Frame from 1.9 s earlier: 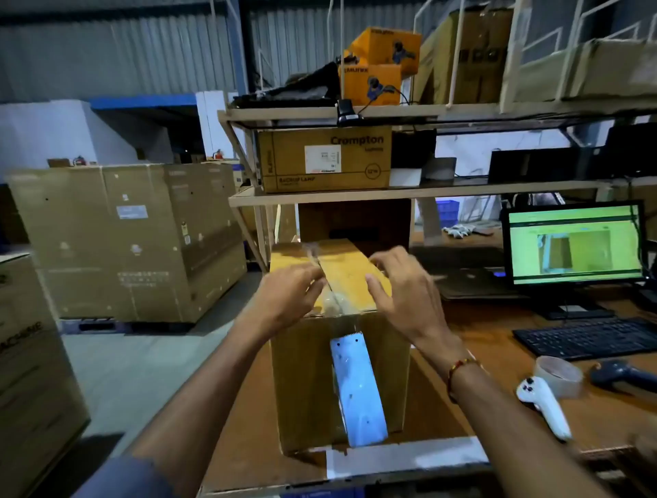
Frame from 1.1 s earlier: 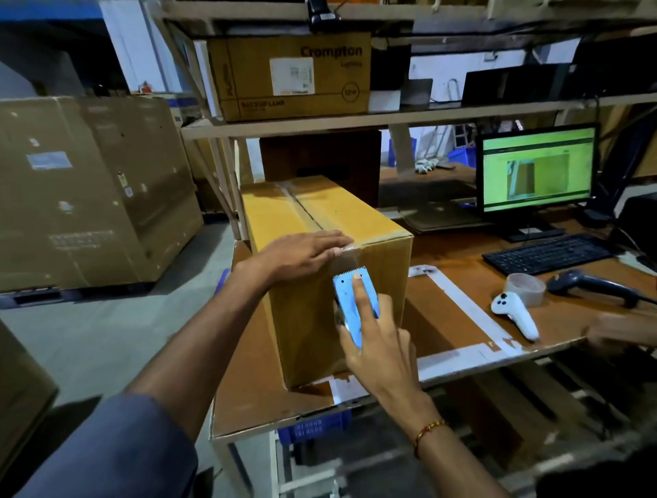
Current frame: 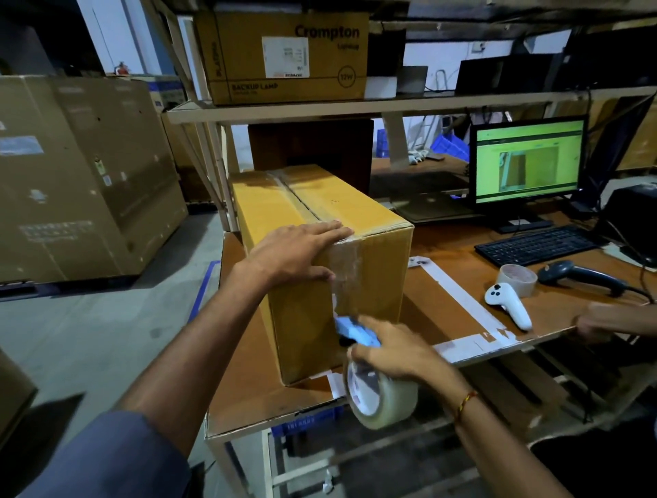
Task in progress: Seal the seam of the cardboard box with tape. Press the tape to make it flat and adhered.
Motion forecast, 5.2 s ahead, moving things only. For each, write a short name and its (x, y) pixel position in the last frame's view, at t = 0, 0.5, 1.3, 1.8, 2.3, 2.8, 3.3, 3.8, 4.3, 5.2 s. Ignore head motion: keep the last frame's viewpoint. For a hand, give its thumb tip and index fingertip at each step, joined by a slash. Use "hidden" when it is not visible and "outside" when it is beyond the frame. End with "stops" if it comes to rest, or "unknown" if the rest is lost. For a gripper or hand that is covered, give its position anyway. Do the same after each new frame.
blue tape dispenser with clear tape roll: (376, 378) (406, 373) (437, 312) (432, 320) stops
left hand: (337, 276)/(352, 223) (336, 277)/(344, 221) (353, 258)/(318, 231) (355, 260)/(321, 232) (348, 252)/(327, 233) (347, 255)/(314, 234) (327, 284)/(318, 229) (354, 259)/(310, 240) (365, 247)/(346, 232) (340, 272)/(316, 237)
right hand: (350, 346)/(355, 311) (396, 352)/(407, 334) (432, 294)/(426, 298) (436, 264)/(430, 263) (387, 252)/(387, 225) (360, 250)/(366, 224) (344, 257)/(367, 229) (357, 242)/(365, 226) (371, 253)/(367, 228) (353, 271)/(367, 230)

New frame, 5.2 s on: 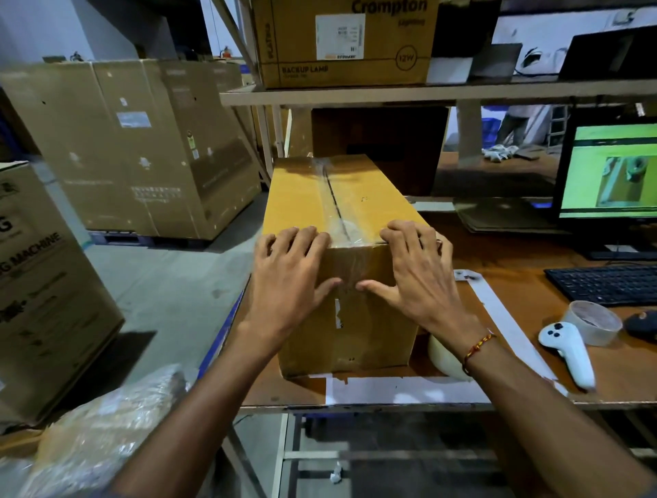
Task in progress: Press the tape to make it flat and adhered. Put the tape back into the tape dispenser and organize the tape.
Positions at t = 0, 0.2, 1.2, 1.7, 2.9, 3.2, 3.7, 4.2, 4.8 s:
blue tape dispenser with clear tape roll: (449, 357) (449, 357) (449, 357) (449, 357) (449, 357) (459, 344) (484, 335) (502, 336) (494, 333)
left hand: (343, 279)/(324, 237) (348, 282)/(318, 234) (336, 270)/(313, 226) (341, 255)/(345, 220) (432, 340)/(432, 345) (442, 347)/(440, 352) (504, 346)/(468, 325) (482, 322)/(498, 295) (498, 330)/(491, 292)
right hand: (358, 280)/(385, 237) (364, 259)/(383, 236) (348, 289)/(360, 235) (358, 263)/(354, 225) (490, 339)/(490, 331) (468, 333)/(482, 331) (495, 348)/(495, 348) (545, 369)/(556, 370) (508, 381)/(506, 358)

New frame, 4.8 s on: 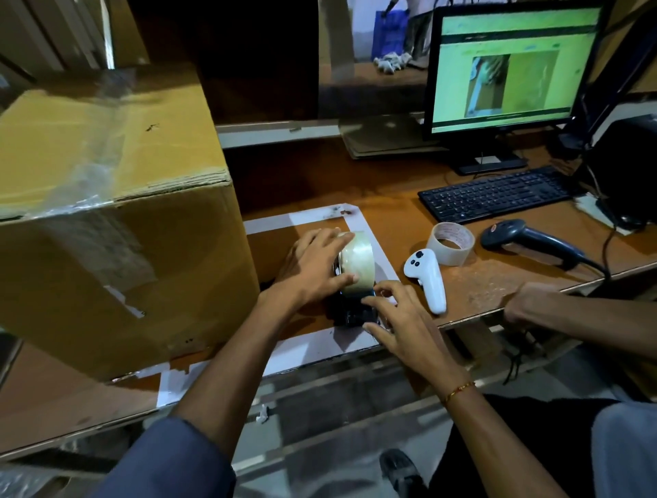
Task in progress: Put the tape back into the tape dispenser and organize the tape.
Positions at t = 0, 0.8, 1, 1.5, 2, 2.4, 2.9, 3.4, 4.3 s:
left hand: (355, 273)/(349, 230) (368, 274)/(359, 225) (366, 262)/(360, 227) (348, 279)/(353, 270) (359, 343)/(360, 346) (352, 333)/(356, 338) (356, 329)/(358, 339) (360, 329)/(357, 340) (356, 335)/(355, 338)
right hand: (367, 324)/(365, 301) (371, 341)/(370, 340) (371, 349)/(374, 350) (375, 350)/(374, 344) (378, 345)/(375, 333) (380, 340)/(378, 327) (376, 333)/(373, 334) stops

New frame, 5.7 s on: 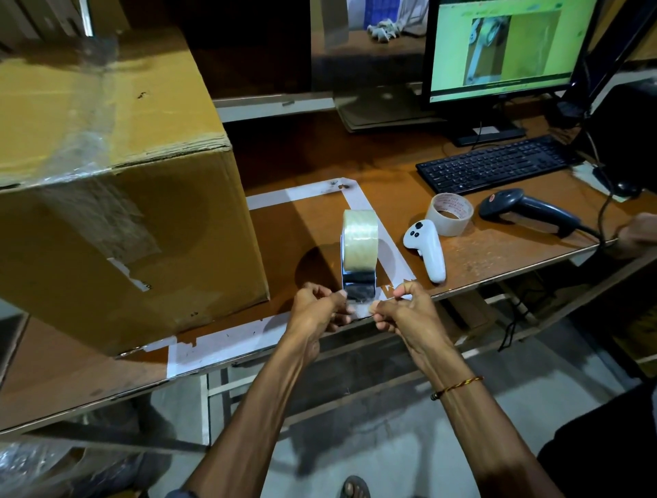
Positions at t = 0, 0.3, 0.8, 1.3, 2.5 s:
blue tape dispenser with clear tape roll: (359, 253) (359, 254) (360, 254) (359, 255) (338, 247)
left hand: (345, 295)/(333, 293) (352, 306)/(338, 291) (350, 306)/(342, 294) (350, 319)/(338, 292) (327, 231)/(315, 224)
right hand: (372, 306)/(387, 291) (364, 304)/(383, 289) (369, 313)/(383, 288) (371, 314)/(386, 292) (370, 244)/(367, 250)

